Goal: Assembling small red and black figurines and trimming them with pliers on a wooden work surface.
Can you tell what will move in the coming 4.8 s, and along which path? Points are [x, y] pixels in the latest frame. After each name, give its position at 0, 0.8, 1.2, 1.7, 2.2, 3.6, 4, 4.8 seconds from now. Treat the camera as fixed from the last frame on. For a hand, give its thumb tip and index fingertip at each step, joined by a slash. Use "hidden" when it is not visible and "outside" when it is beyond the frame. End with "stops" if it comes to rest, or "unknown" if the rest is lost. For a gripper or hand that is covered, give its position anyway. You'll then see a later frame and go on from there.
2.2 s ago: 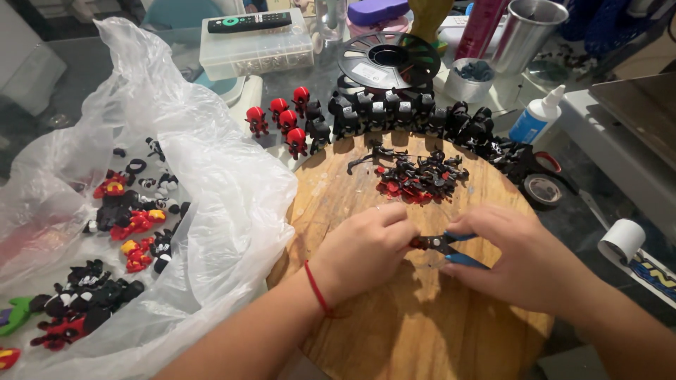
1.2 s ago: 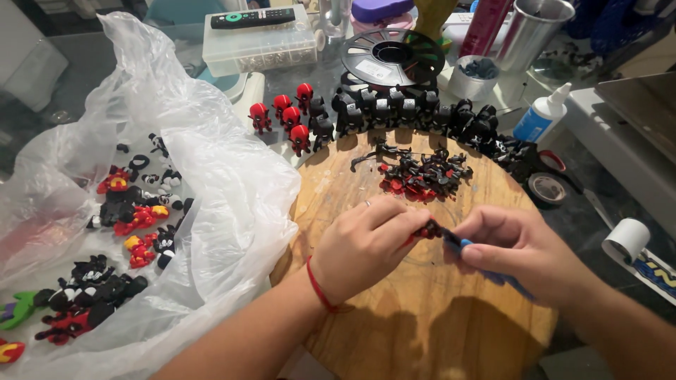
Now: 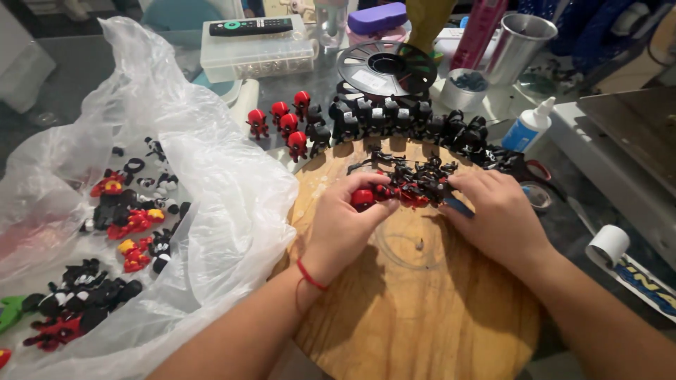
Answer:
blue-handled cutting pliers: [454, 198] [490, 226] [471, 223] [462, 227] [455, 238] [446, 260] [453, 268] [445, 251]
red and black Deadpool figurine: [371, 196] [360, 179] [361, 179] [378, 197] [406, 210] [414, 226] [435, 236] [410, 204]
left hand: [398, 205]/[391, 181] [368, 184]/[367, 165] [374, 190]/[370, 158] [396, 209]/[398, 167] [402, 205]/[421, 188] [411, 215]/[423, 218] [420, 232]/[436, 227] [420, 224]/[414, 193]
right hand: [440, 205]/[447, 177] [483, 206]/[477, 232] [467, 202]/[458, 228] [437, 259]/[433, 215] [436, 273]/[437, 200] [432, 300]/[438, 238] [442, 301]/[443, 266] [440, 278]/[447, 242]

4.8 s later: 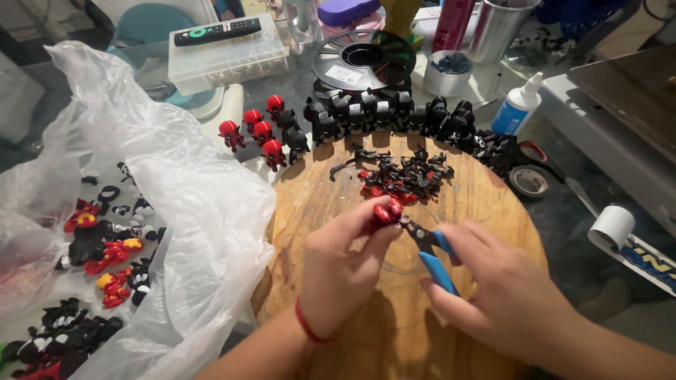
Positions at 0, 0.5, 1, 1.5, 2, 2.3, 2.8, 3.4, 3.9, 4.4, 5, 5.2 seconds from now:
blue-handled cutting pliers: [433, 255] [427, 244] [458, 212] [445, 204] [460, 230] [410, 294] [419, 293] stops
red and black Deadpool figurine: [387, 213] [388, 224] [377, 214] [379, 213] [393, 237] [388, 226] [432, 233] [412, 231] [417, 225] [418, 228] [412, 227] [408, 227]
left hand: [400, 233]/[389, 201] [386, 221]/[386, 202] [375, 216]/[380, 195] [381, 219]/[380, 194] [400, 233]/[399, 228] [386, 240]/[407, 245] [411, 251]/[405, 205] [414, 244]/[399, 222] [398, 233]/[404, 206] [410, 243]/[411, 210] [406, 233]/[406, 224] [399, 231]/[398, 235]
right hand: [429, 286]/[434, 246] [421, 274]/[425, 229] [437, 232]/[442, 211] [441, 219]/[439, 172] [454, 237]/[430, 224] [411, 334]/[386, 273] [421, 254]/[418, 238] [428, 245]/[422, 229] [432, 241]/[425, 225] [430, 246]/[422, 227] [426, 241]/[416, 225] [424, 246]/[418, 225]

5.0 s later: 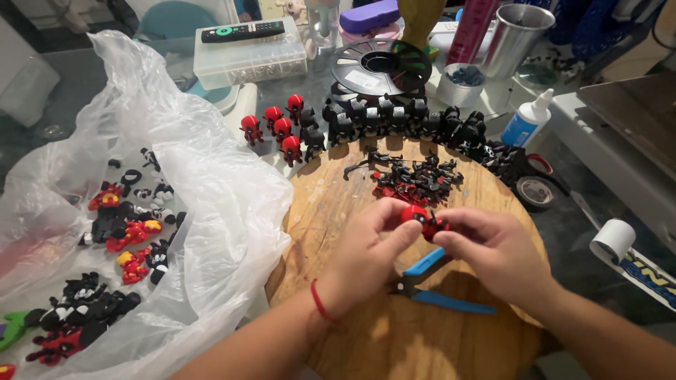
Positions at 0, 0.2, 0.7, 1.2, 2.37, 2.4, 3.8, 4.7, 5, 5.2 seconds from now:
red and black Deadpool figurine: [425, 221] [421, 221] [426, 220] [422, 223] [413, 227] [414, 227] [407, 222] stops
left hand: [420, 225]/[420, 218] [413, 223]/[412, 228] [417, 228]/[421, 205] [414, 227]/[421, 206] [432, 250]/[410, 191] [433, 251]/[409, 191] [415, 228]/[414, 203] [414, 224]/[412, 198] [416, 227]/[413, 203] [416, 227]/[414, 203]
right hand: [437, 236]/[428, 220] [435, 240]/[429, 221] [440, 234]/[429, 225] [436, 240]/[428, 227] [438, 238]/[431, 228] [439, 237]/[432, 229] [432, 236]/[434, 231] [425, 248]/[427, 251] [426, 247]/[425, 239] [426, 249]/[425, 247]

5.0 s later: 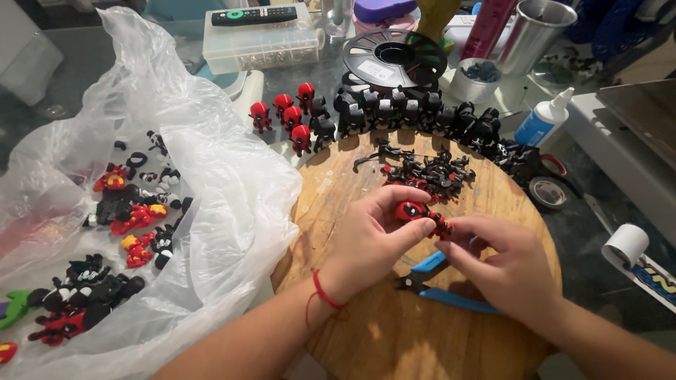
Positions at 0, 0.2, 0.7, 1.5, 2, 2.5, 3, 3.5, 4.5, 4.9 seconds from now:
red and black Deadpool figurine: [423, 217] [422, 217] [426, 221] [425, 222] [428, 212] [429, 215] [300, 129] [275, 124] [268, 132] [268, 132]
white plastic bag: [151, 208] [151, 208] [151, 208] [151, 208] [151, 208] [151, 208] [151, 208] [151, 208] [151, 208] [115, 228]
left hand: [431, 224]/[429, 199] [432, 224]/[431, 200] [440, 233]/[439, 208] [438, 235]/[440, 213] [438, 229]/[430, 194] [433, 226]/[430, 196] [315, 144]/[317, 124] [275, 133]/[277, 122] [159, 172]/[156, 183] outside
right hand: [440, 245]/[439, 236] [439, 247]/[438, 245] [447, 240]/[446, 244] [454, 235]/[449, 234] [455, 232]/[450, 226] [449, 230]/[454, 226] [457, 218]/[456, 204] [462, 215]/[454, 207] [466, 215]/[461, 205] [467, 200]/[463, 193]

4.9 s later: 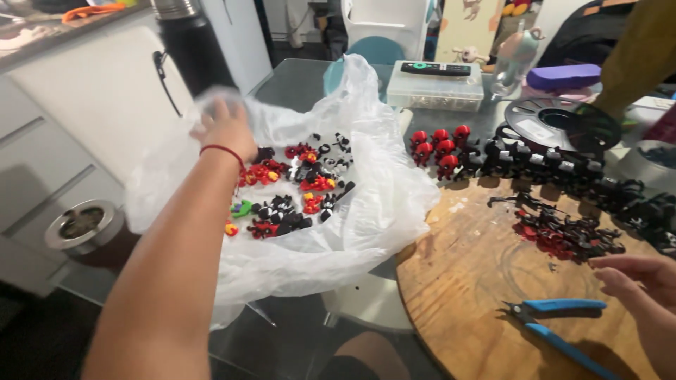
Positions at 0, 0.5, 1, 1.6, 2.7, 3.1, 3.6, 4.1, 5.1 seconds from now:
blue-handled cutting pliers: [545, 321] [545, 321] [545, 321] [545, 321] [597, 277] [618, 281] [619, 296] [583, 288] [584, 300]
red and black Deadpool figurine: [262, 155] [265, 154] [275, 169] [269, 153] [535, 221] [540, 224] [528, 227] [527, 238] [531, 243]
left hand: [246, 154]/[239, 104] [254, 160]/[274, 157] [273, 179]/[270, 185] [269, 159]/[264, 168] [547, 238]/[545, 206] [549, 241]/[561, 197] [546, 247]/[545, 229] [519, 246]/[542, 239] [521, 249]/[546, 243]
right hand: [604, 269]/[601, 262] [598, 268]/[592, 263] [602, 271]/[593, 269] [600, 275]/[594, 276] [592, 305]/[573, 268] [625, 294]/[594, 256] [596, 307]/[605, 281] [573, 315]/[573, 275] [566, 317]/[562, 293]

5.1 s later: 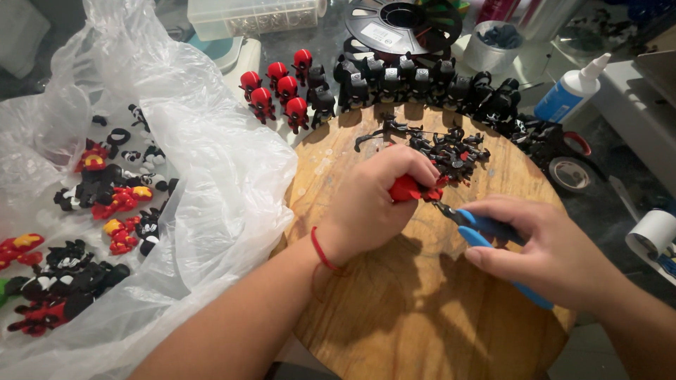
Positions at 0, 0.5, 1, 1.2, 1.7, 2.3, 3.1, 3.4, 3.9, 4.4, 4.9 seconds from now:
blue-handled cutting pliers: [478, 231] [482, 232] [482, 240] [480, 236] [486, 196] [483, 197] [481, 193] [501, 179] [511, 186] [495, 198] [489, 210]
red and black Deadpool figurine: [414, 190] [417, 195] [421, 200] [421, 198] [414, 188] [411, 181] [426, 203] [415, 174] [413, 170] [427, 172] [431, 181]
left hand: [406, 198]/[430, 185] [409, 205]/[434, 190] [413, 213]/[433, 201] [408, 211]/[427, 200] [404, 202]/[433, 186] [412, 195]/[429, 178] [423, 214]/[441, 201] [430, 188]/[429, 166] [434, 183]/[433, 146] [435, 186]/[442, 151] [430, 198]/[453, 145]
right hand: [466, 255]/[456, 224] [468, 253]/[453, 227] [465, 259]/[454, 237] [466, 256]/[452, 234] [479, 212]/[485, 186] [473, 217]/[483, 173] [476, 215]/[489, 167] [492, 194]/[498, 160] [521, 169]/[477, 168] [472, 215]/[473, 178] [464, 227]/[458, 190]

